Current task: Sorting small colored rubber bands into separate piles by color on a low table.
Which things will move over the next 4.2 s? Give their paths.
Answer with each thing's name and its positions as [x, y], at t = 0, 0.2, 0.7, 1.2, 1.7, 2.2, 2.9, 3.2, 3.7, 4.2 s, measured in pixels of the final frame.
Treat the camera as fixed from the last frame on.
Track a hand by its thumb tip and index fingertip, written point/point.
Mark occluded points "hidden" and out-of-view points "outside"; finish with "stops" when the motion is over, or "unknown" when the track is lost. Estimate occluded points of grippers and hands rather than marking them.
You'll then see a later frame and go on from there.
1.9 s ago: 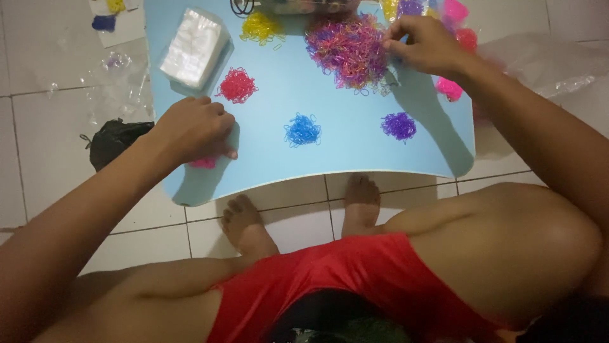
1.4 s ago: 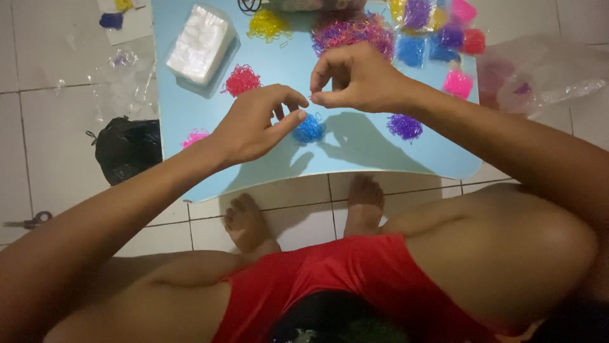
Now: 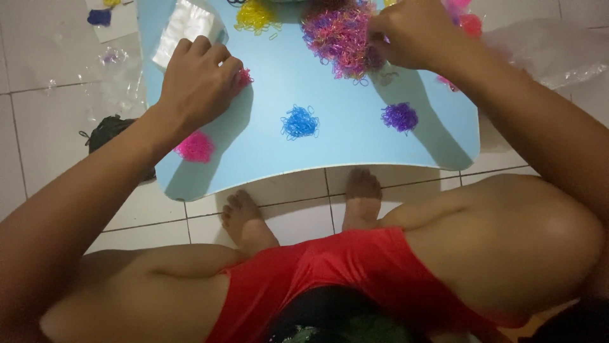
left hand: [242, 70]/[233, 65] [244, 89]/[257, 61] [244, 101]/[247, 46] [241, 92]/[257, 63] [245, 96]/[256, 74] stops
right hand: [380, 36]/[373, 32] [394, 49]/[377, 47] [384, 70]/[373, 66] [366, 43]/[362, 41] [336, 46]/[338, 44] [342, 34]/[337, 28] [341, 49]/[342, 37] [337, 42]/[339, 34] [343, 37]/[338, 34] [322, 45]/[329, 43]

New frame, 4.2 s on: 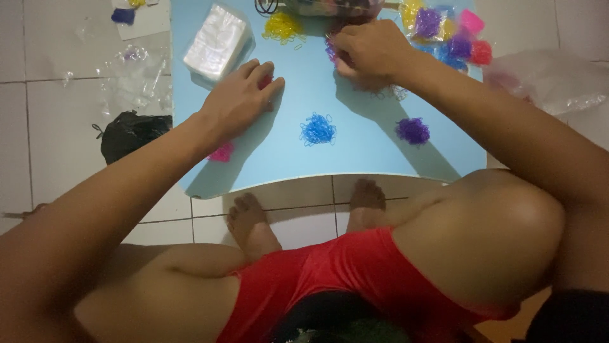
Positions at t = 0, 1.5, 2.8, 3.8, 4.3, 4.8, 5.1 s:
left hand: [267, 100]/[277, 83] [267, 99]/[274, 83] [268, 102]/[277, 84] [260, 108]/[265, 92] [317, 113]/[299, 87] [319, 81]/[316, 82] [319, 84]/[317, 85]
right hand: [342, 59]/[349, 57] [324, 65]/[313, 64] [328, 50]/[329, 44] [415, 81]/[409, 77] [373, 75]/[373, 64] [354, 58]/[352, 54] [358, 55]/[355, 52]

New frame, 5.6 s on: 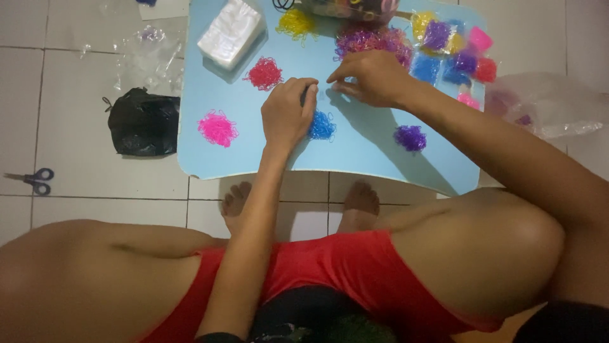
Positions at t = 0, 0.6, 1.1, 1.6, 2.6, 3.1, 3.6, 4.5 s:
left hand: [312, 89]/[313, 85] [342, 143]/[335, 110] [342, 122]/[331, 98] [335, 109]/[326, 95] [336, 105]/[328, 92] [319, 92]/[307, 88] [320, 91]/[311, 86] [323, 95]/[315, 89]
right hand: [341, 84]/[333, 80] [374, 55]/[373, 56] [386, 83]/[381, 76] [386, 101]/[380, 103] [399, 108]/[392, 104] [413, 77]/[400, 79] [406, 74]/[400, 67] [368, 74]/[368, 72]

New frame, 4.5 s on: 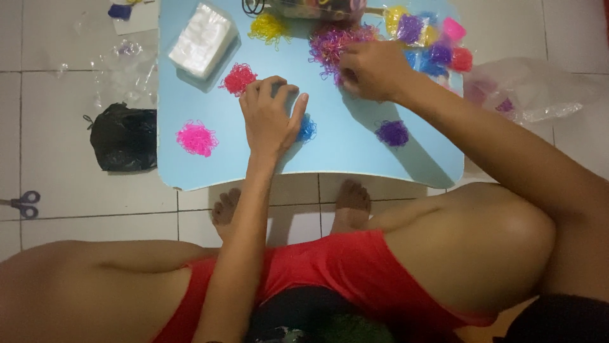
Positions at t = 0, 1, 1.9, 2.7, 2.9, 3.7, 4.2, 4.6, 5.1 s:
small pink rubber band: hidden [315, 88] [305, 89] [304, 91] [301, 91] hidden hidden hidden hidden
left hand: [305, 96]/[297, 91] [315, 92]/[312, 89] [299, 89]/[302, 88] [297, 88]/[300, 86] [298, 89]/[302, 89] [258, 86]/[246, 83] [185, 139]/[185, 136] [203, 134]/[188, 135] [206, 133]/[189, 131]
right hand: [350, 72]/[350, 70] [322, 93]/[319, 90] [309, 93]/[310, 86] [316, 89]/[311, 71] [304, 98]/[302, 88] [339, 69]/[335, 63] [312, 111]/[307, 112] [310, 114]/[307, 114] [314, 109]/[312, 109]

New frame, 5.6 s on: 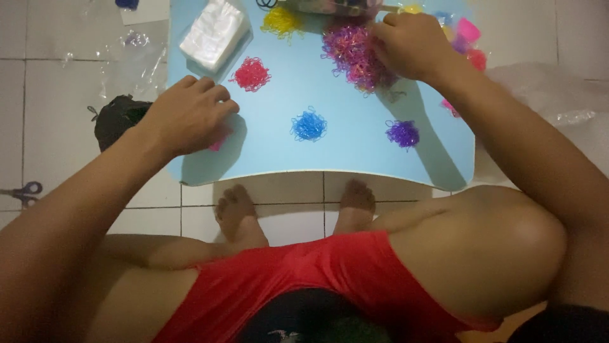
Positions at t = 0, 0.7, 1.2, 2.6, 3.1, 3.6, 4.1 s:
left hand: [223, 123]/[228, 107] [232, 133]/[250, 113] [240, 122]/[246, 106] [243, 117]/[246, 98] stops
right hand: [376, 38]/[378, 34] [406, 51]/[403, 43] [391, 55]/[383, 47] [377, 72]/[373, 70] [373, 62]/[369, 59] [374, 74]/[372, 70] [371, 73]/[369, 73]

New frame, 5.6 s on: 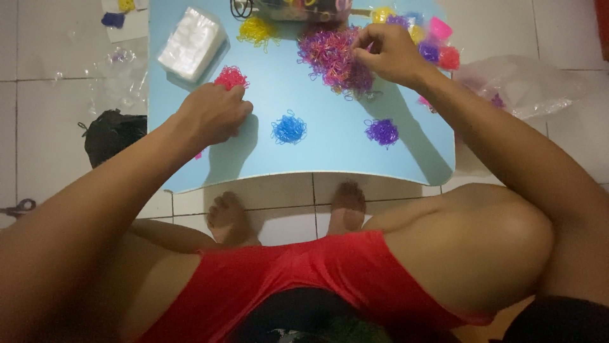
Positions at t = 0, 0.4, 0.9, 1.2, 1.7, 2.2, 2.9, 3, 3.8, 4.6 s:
small red rubber band: [355, 50] [344, 37] [362, 44] [366, 52] [309, 53] [227, 72] hidden hidden hidden hidden
small pinkish-red rubber band: hidden hidden hidden hidden hidden hidden hidden hidden [343, 82] [341, 64]
left hand: [232, 126]/[235, 109] [280, 95]/[279, 74] [346, 59]/[347, 56] [366, 55]/[359, 58] [296, 64]/[295, 65] [215, 74]/[207, 65] [259, 96]/[267, 77] [258, 96]/[266, 76] [257, 92]/[268, 77] [333, 62]/[329, 62]
right hand: [356, 54]/[355, 50] [345, 43]/[342, 39] [369, 49]/[370, 47] [367, 59]/[368, 58] [354, 71]/[352, 66] [368, 76]/[363, 68] [353, 91]/[349, 87] [353, 88]/[350, 84] [347, 85]/[349, 82] [348, 71]/[348, 66]

